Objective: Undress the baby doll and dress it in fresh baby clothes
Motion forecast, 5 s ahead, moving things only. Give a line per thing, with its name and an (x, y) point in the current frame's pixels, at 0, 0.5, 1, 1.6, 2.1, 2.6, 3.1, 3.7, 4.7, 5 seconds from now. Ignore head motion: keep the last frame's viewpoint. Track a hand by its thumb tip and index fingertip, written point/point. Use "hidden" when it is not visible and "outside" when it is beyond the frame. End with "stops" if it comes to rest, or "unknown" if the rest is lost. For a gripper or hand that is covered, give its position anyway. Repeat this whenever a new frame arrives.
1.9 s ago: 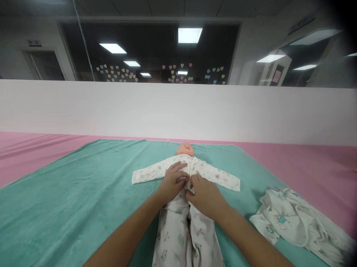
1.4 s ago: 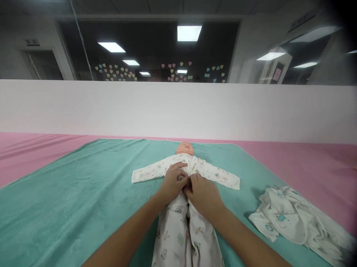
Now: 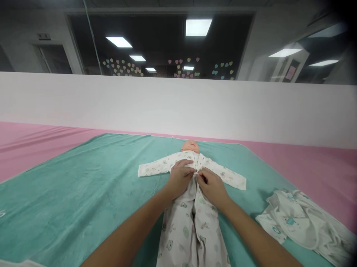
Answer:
baby doll with white cloth body: (192, 177) (192, 177) (192, 177) (185, 170) (188, 174) (203, 171) (196, 178) (204, 170) (190, 168) (180, 165)
white patterned baby shirt: (192, 168) (191, 168) (190, 166) (184, 166) (180, 170) (182, 175) (184, 176) (196, 176) (213, 178) (205, 179)
left hand: (190, 173)/(198, 174) (179, 169)/(183, 173) (146, 157)/(147, 154) (161, 166)/(162, 163) (164, 165)/(162, 162) (154, 167)/(156, 162) (148, 159)/(148, 155) (194, 164)/(196, 157) (206, 158)/(201, 153) (196, 152)/(193, 147)
right hand: (199, 175)/(202, 182) (215, 169)/(215, 175) (239, 165)/(238, 163) (172, 165)/(171, 161) (172, 166)/(174, 165) (184, 154)/(185, 149) (170, 165)/(171, 161) (223, 173)/(223, 165) (255, 170)/(248, 174) (262, 171)/(253, 174)

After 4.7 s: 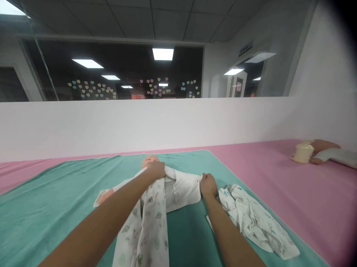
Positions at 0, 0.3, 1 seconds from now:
baby doll with white cloth body: (150, 185) (138, 185) (146, 190)
white patterned baby shirt: (175, 190) (168, 192) (170, 196)
left hand: (166, 172)/(162, 168) (155, 168)/(152, 164) (152, 173)/(153, 173)
right hand: (206, 174)/(205, 179) (212, 174)/(209, 178) (183, 176)/(182, 172)

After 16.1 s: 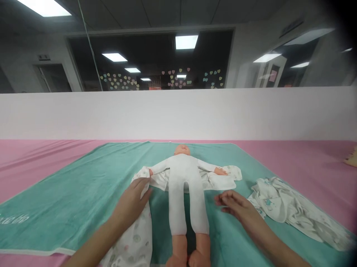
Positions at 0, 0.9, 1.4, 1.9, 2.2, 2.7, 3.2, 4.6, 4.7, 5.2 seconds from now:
baby doll with white cloth body: (185, 177) (178, 164) (101, 161) (94, 172) stops
white patterned baby shirt: (205, 179) (205, 179) (205, 179) (205, 179) (205, 179) (205, 179) (205, 179) (193, 177) (193, 178) (189, 176)
left hand: (152, 188)/(152, 181) (170, 160)/(170, 154) (98, 158)/(102, 156) (79, 167)/(79, 167) (72, 191)/(74, 174) (154, 213)/(151, 190) (190, 214)/(191, 205) (159, 170)/(158, 169) (159, 170)/(156, 167) (167, 168)/(164, 167)
right hand: (223, 193)/(220, 198) (188, 156)/(195, 148) unknown

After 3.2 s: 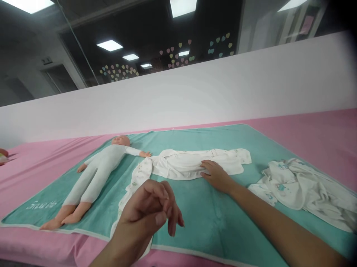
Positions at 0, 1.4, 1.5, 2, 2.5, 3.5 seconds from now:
white patterned baby shirt: (194, 164) (196, 164) (196, 164) (190, 163) (208, 164) hidden
left hand: (167, 212)/(165, 204) (157, 159)/(157, 158) (159, 159)/(157, 156) (166, 157)/(164, 156) (207, 164)/(195, 144) unknown
right hand: (202, 172)/(200, 166) (234, 155)/(240, 154) (235, 155)/(242, 155) (218, 157)/(217, 160) (225, 150)/(207, 151) (200, 179)/(198, 170)

